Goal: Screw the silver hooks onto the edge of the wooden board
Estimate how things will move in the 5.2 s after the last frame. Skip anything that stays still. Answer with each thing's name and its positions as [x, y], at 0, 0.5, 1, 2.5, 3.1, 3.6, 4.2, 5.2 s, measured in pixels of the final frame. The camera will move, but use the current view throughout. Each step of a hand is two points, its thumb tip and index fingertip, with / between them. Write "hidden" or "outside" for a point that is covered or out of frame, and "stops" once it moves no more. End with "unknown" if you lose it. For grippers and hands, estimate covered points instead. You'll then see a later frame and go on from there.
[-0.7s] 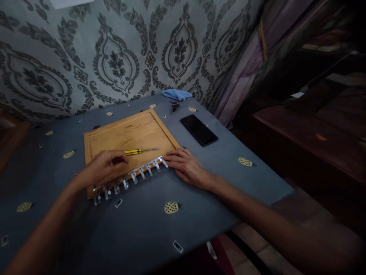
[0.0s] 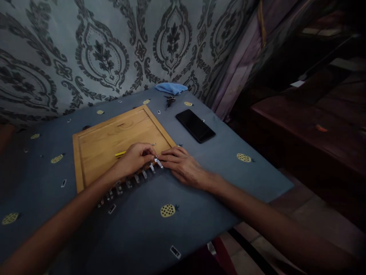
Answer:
left hand: [153, 158]/[155, 159] [155, 157]/[156, 159] [156, 157]/[154, 157] [148, 155]/[151, 158] [149, 156]/[148, 161] [152, 155]/[152, 156] [155, 159]/[155, 159] [157, 159]/[156, 160]

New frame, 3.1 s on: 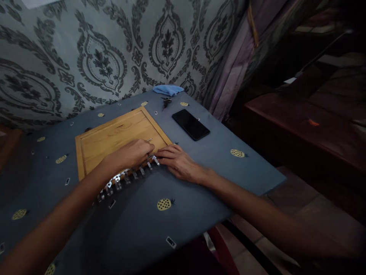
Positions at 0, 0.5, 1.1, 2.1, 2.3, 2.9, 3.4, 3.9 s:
yellow-handled screwdriver: [119, 150] [119, 150] [119, 150] [119, 150] [119, 150] [119, 150] [119, 150] [126, 151]
left hand: [146, 154]/[145, 159] [148, 153]/[149, 154] [152, 157]/[152, 157] [154, 156]/[152, 157] [153, 153]/[152, 154] [158, 167]/[151, 148] [157, 164]/[149, 147] [157, 164]/[149, 155]
right hand: [166, 165]/[152, 164] [165, 165]/[152, 164] [165, 165]/[153, 164] [166, 165]/[152, 163] [165, 165]/[152, 164] [164, 166]/[152, 163] [165, 164]/[152, 164] [135, 145]/[129, 142]

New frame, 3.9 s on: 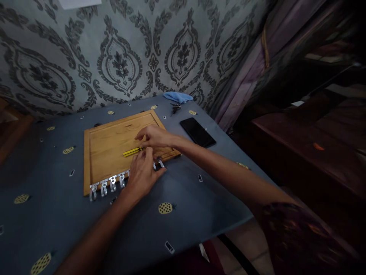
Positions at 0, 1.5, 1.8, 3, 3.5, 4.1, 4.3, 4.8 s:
yellow-handled screwdriver: [137, 150] [168, 138] stops
right hand: [142, 145]/[137, 141] [162, 139]/[167, 143] [161, 140]/[166, 143] [156, 145]/[160, 141] [159, 144]/[159, 141] [159, 141]/[167, 141] [158, 142]/[165, 143] [159, 143]/[161, 140]

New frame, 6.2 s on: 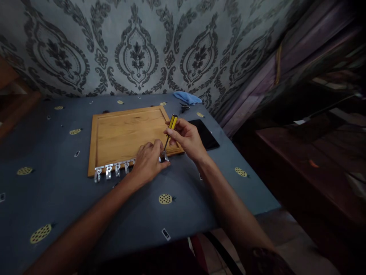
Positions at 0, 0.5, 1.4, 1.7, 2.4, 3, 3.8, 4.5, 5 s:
right hand: [165, 131]/[167, 128] [165, 132]/[171, 131] [164, 132]/[172, 134] [166, 130]/[174, 132] [164, 132]/[172, 132] [168, 133]/[169, 132] [170, 133]/[173, 131] [172, 135]/[170, 131] [171, 135]/[170, 131]

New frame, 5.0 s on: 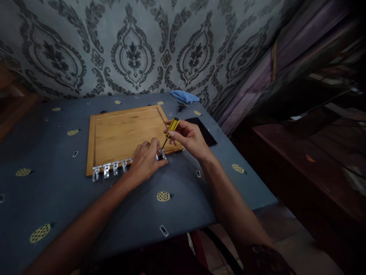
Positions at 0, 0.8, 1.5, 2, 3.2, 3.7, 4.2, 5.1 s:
right hand: [166, 133]/[166, 129] [163, 131]/[168, 129] [165, 130]/[170, 129] [162, 133]/[166, 132] [162, 135]/[167, 131] [162, 133]/[166, 132] [164, 132]/[162, 129] [163, 132]/[168, 137]

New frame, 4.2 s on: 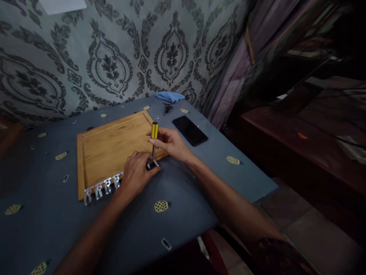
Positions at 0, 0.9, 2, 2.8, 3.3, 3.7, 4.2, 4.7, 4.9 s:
yellow-handled screwdriver: [154, 135] [151, 137] [147, 138] [145, 141] [144, 141] [144, 142] [144, 142] [144, 140] [145, 138]
right hand: [146, 142]/[146, 138] [144, 143]/[153, 144] [142, 147]/[152, 145] [142, 151]/[148, 150] [141, 157]/[146, 146] [159, 158]/[150, 157] [163, 161]/[153, 160] [161, 162]/[147, 161] [162, 161]/[148, 161]

